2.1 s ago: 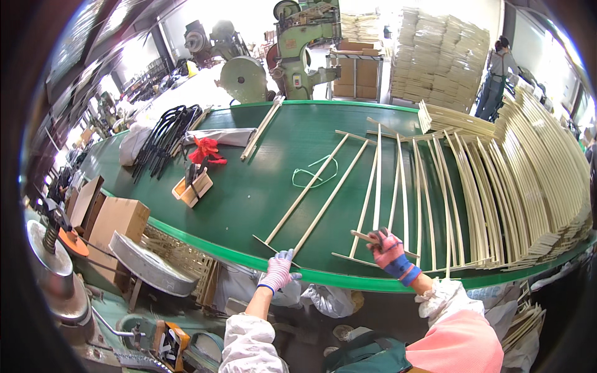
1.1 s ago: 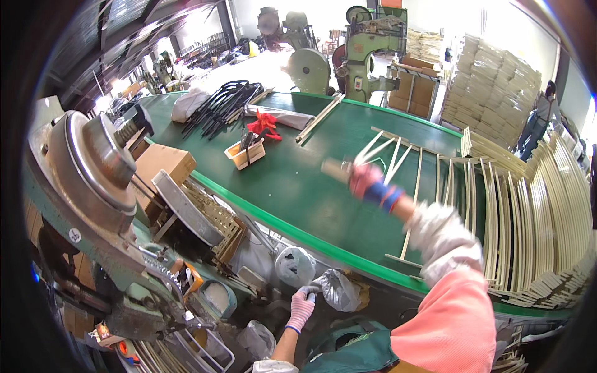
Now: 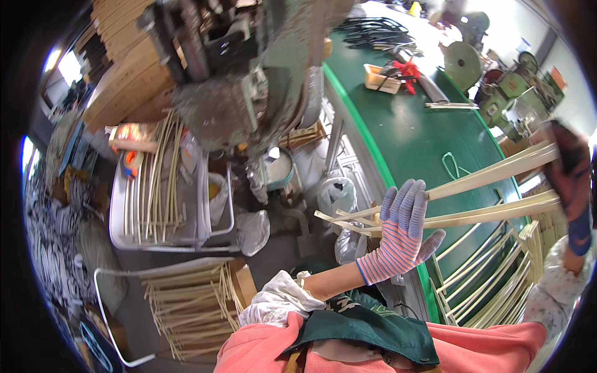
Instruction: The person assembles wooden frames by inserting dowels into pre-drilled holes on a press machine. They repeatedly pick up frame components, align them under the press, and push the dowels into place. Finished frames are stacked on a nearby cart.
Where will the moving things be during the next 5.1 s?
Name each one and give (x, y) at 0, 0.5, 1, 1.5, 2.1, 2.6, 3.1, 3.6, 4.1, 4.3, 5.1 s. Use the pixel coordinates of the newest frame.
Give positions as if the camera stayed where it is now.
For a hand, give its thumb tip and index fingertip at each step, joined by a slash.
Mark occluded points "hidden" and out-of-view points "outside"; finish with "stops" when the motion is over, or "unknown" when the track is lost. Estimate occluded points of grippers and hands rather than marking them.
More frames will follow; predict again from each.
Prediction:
cream two-rod frame with flat end bars: (476, 214) (310, 225) (272, 213) (273, 220) (271, 224) (262, 236) (211, 265) (220, 327) (252, 289) (249, 268) (234, 219)
cream two-rod frame with flat end bars: (476, 180) (316, 207) (277, 195) (280, 206) (276, 207) (280, 211) (278, 207) (272, 205) (272, 205) (272, 205) (290, 197)
left hand: (439, 231)/(423, 189) (300, 200)/(300, 196) (263, 185)/(268, 186) (265, 194)/(265, 193) (263, 197)/(264, 196) (252, 209)/(254, 206) (195, 243)/(202, 238) outside (247, 284)/(251, 275) (230, 247)/(244, 252) (248, 186)/(254, 200)
right hand: (516, 168)/(521, 140) (321, 202)/(306, 191) (278, 188)/(264, 182) (276, 175)/(270, 174) (284, 176)/(279, 177) (270, 170)/(263, 172) (259, 172)/(260, 166) (280, 251)/(280, 255) (287, 291)/(282, 280) (279, 271)/(265, 245) (281, 193)/(268, 175)

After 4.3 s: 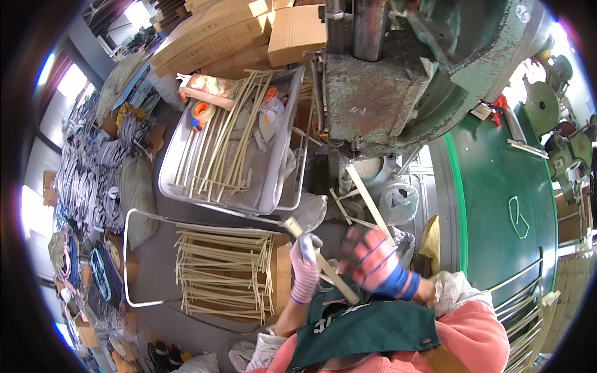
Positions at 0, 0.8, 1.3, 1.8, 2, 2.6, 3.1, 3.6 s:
cream two-rod frame with flat end bars: (324, 266) (317, 209) (321, 193) (319, 186) (317, 186) (314, 189) (313, 223) (271, 282)
cream two-rod frame with flat end bars: (367, 203) (381, 202) (376, 205) (370, 199) (373, 194) (377, 199) (368, 231) (269, 245)
left hand: (305, 237)/(317, 244) (342, 179)/(342, 193) (319, 193)/(319, 206) (315, 183)/(308, 198) (314, 184)/(307, 200) (313, 176)/(307, 187) (328, 225)/(317, 213) (112, 293)/(116, 285)
right hand: (348, 273)/(344, 245) (372, 194)/(362, 172) (369, 190)/(359, 174) (376, 193)/(375, 198) (375, 190)/(379, 193) (377, 186)/(383, 196) (384, 238)/(378, 239) (413, 223)/(406, 223)

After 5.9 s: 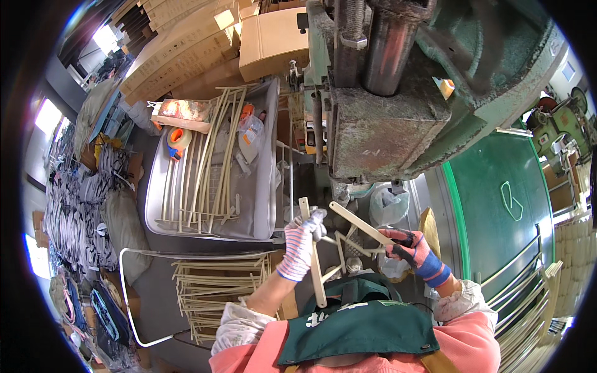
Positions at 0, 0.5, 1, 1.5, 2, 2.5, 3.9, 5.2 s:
cream two-rod frame with flat end bars: (317, 256) (346, 243) (344, 249) (341, 248) (343, 246) (342, 243) (329, 238) (321, 236)
cream two-rod frame with flat end bars: (366, 233) (377, 218) (376, 226) (376, 226) (379, 226) (380, 225) (367, 233) (370, 238)
left hand: (323, 215)/(328, 219) (355, 200)/(357, 208) (355, 209)/(355, 219) (341, 209)/(341, 195) (344, 207)/(342, 191) (345, 201)/(348, 190) (342, 197)/(344, 199) (349, 198)/(352, 191)
right hand: (388, 249)/(380, 233) (395, 236)/(388, 220) (370, 177)/(367, 171) (361, 182)/(355, 181) (355, 192)/(350, 189) (348, 189)/(348, 202) (349, 195)/(344, 195) (358, 198)/(357, 188)

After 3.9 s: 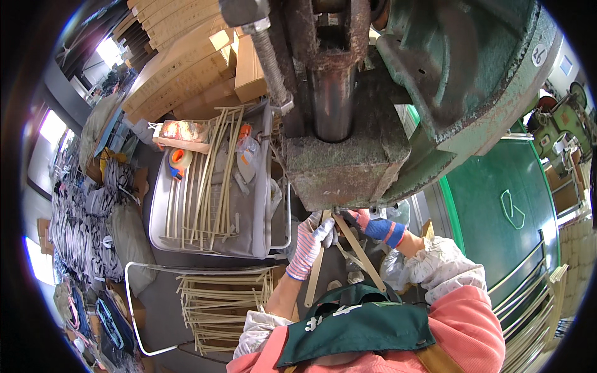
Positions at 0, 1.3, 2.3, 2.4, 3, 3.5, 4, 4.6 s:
cream two-rod frame with flat end bars: (318, 258) (312, 256) (309, 245) (308, 246) (302, 256) (291, 303) (337, 366) outside
cream two-rod frame with flat end bars: (358, 252) (357, 259) (367, 243) (365, 243) (352, 256) (367, 300) outside outside
left hand: (330, 219)/(333, 221) (337, 220)/(341, 213) (301, 256)/(305, 268) (301, 257)/(305, 268) (299, 272)/(290, 269) (283, 319)/(268, 309) (296, 350)/(295, 345) (226, 348)/(229, 344)
right hand: (342, 214)/(338, 214) (348, 218)/(348, 208) (381, 237)/(376, 241) (381, 237)/(376, 241) (379, 258)/(378, 252) (394, 279)/(391, 271) (378, 365)/(378, 343) outside/(348, 372)

